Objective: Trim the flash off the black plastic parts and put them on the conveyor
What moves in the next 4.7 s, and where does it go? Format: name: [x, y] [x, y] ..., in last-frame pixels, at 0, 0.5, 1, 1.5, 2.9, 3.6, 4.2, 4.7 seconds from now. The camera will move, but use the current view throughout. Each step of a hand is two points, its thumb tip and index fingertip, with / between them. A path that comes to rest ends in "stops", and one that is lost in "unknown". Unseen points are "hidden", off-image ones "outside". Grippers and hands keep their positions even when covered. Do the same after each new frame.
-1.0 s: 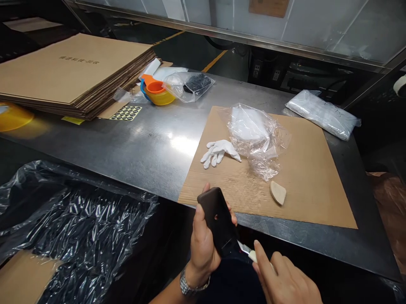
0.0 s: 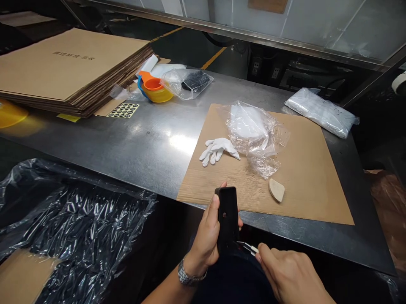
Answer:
black plastic housing: [228, 220] [230, 218] [227, 216] [222, 212] [230, 220] [236, 224] [242, 237] [243, 240]
cream-handled utility knife: [254, 251] [254, 250] [253, 250] [265, 270] [316, 206] stops
left hand: [218, 194]/[224, 184] [223, 193]/[225, 182] [217, 193]/[221, 181] [209, 191]/[214, 179] [212, 199]/[220, 186] [225, 200]/[232, 191] [238, 208]/[253, 223] [244, 212]/[261, 217]
right hand: [262, 253]/[266, 266] [262, 254]/[262, 258] [257, 253]/[262, 266] [261, 256]/[251, 275] [248, 242]/[251, 260] [245, 247]/[257, 256] [267, 197]/[267, 207] [229, 279]/[233, 247]

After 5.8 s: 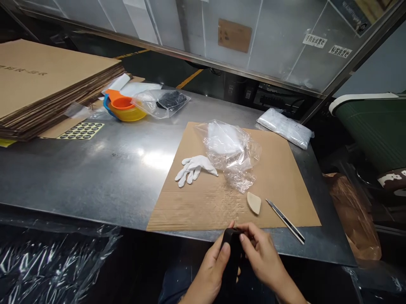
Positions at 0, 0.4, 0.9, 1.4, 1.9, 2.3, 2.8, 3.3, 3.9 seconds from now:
black plastic housing: [231, 260] [227, 213] [226, 199] [225, 197] [225, 197] [225, 197] [225, 197] [228, 205] [233, 234]
small clear plastic bag: hidden hidden hidden [240, 163] [241, 164] [245, 155] [238, 171] [208, 189] [217, 200]
left hand: [230, 240]/[232, 224] [223, 194]/[220, 187] [220, 191]/[219, 178] [238, 154]/[241, 152] [233, 160]/[241, 160] [239, 160]/[244, 155] [230, 159]/[231, 162] [200, 185]/[206, 185] [211, 215]/[217, 210]
right hand: [240, 237]/[232, 229] [245, 175]/[240, 174] [234, 164]/[235, 162] [240, 159]/[239, 159] [241, 156]/[240, 155] [252, 146]/[250, 149] [243, 161]/[248, 165] [233, 212]/[233, 215] [241, 238]/[240, 247]

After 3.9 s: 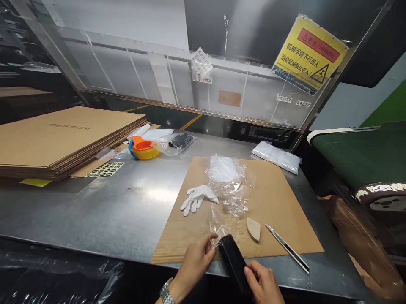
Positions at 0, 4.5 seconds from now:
left hand: [213, 242]/[218, 237] [229, 247]/[231, 230]
right hand: [244, 268]/[243, 281] [267, 235]/[269, 222]

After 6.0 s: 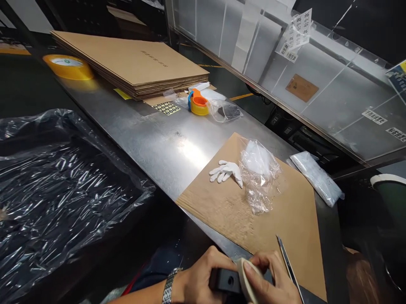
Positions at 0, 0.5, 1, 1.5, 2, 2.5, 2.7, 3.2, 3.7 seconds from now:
black plastic housing: [226, 283] [230, 258] [230, 264] [233, 268] [232, 255] [224, 235] [230, 251] [239, 268] [242, 269]
beige wedge-shaped pad: hidden hidden [257, 258] [250, 248] [253, 254] [256, 260] [262, 226] [269, 224] [269, 224]
left hand: [233, 302]/[227, 294] [228, 267]/[244, 220] [231, 221]/[253, 258] [238, 231]/[251, 239] [238, 225]/[246, 252] [227, 210]/[236, 220] [244, 237]/[244, 221] [241, 272]/[248, 238] [243, 278]/[250, 242]

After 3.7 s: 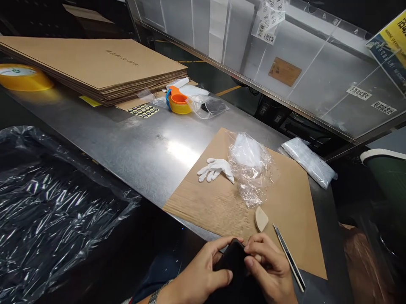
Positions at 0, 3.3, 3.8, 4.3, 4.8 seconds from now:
black plastic housing: [233, 270] [187, 234] [187, 235] [192, 232] [202, 237]
cream-handled utility knife: [290, 258] hidden hidden [222, 275] [229, 282]
left hand: [234, 280]/[242, 240] [162, 228]/[170, 198] [166, 229]/[165, 200] [172, 221]/[179, 199] [196, 212]/[210, 204]

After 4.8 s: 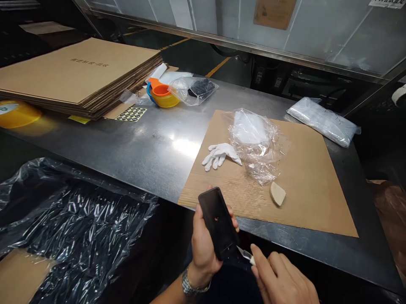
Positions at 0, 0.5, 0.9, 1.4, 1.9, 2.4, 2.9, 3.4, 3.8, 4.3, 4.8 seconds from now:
black plastic housing: [218, 223] [219, 224] [222, 225] [228, 226] [233, 225] [232, 217] [246, 236] [252, 261] [254, 264] [252, 255] [257, 269]
cream-handled utility knife: [252, 260] [252, 261] [253, 260] [255, 259] [256, 257] [287, 265] [318, 220] stops
left hand: [205, 202]/[219, 190] [204, 204]/[214, 188] [208, 202]/[216, 190] [218, 199]/[227, 192] [224, 201]/[229, 192] [223, 197]/[243, 205] [241, 209]/[260, 230] [247, 223]/[268, 257] [250, 226]/[269, 267] [248, 223]/[266, 240] [255, 233]/[274, 288]
right hand: [257, 265]/[253, 246] [256, 265]/[252, 248] [258, 263]/[254, 246] [262, 262]/[257, 258] [261, 261]/[263, 272] [281, 239]/[268, 253] [279, 233]/[274, 225] [250, 245]/[256, 228] [268, 220]/[263, 230] [258, 246]/[257, 221] [260, 245]/[256, 226]

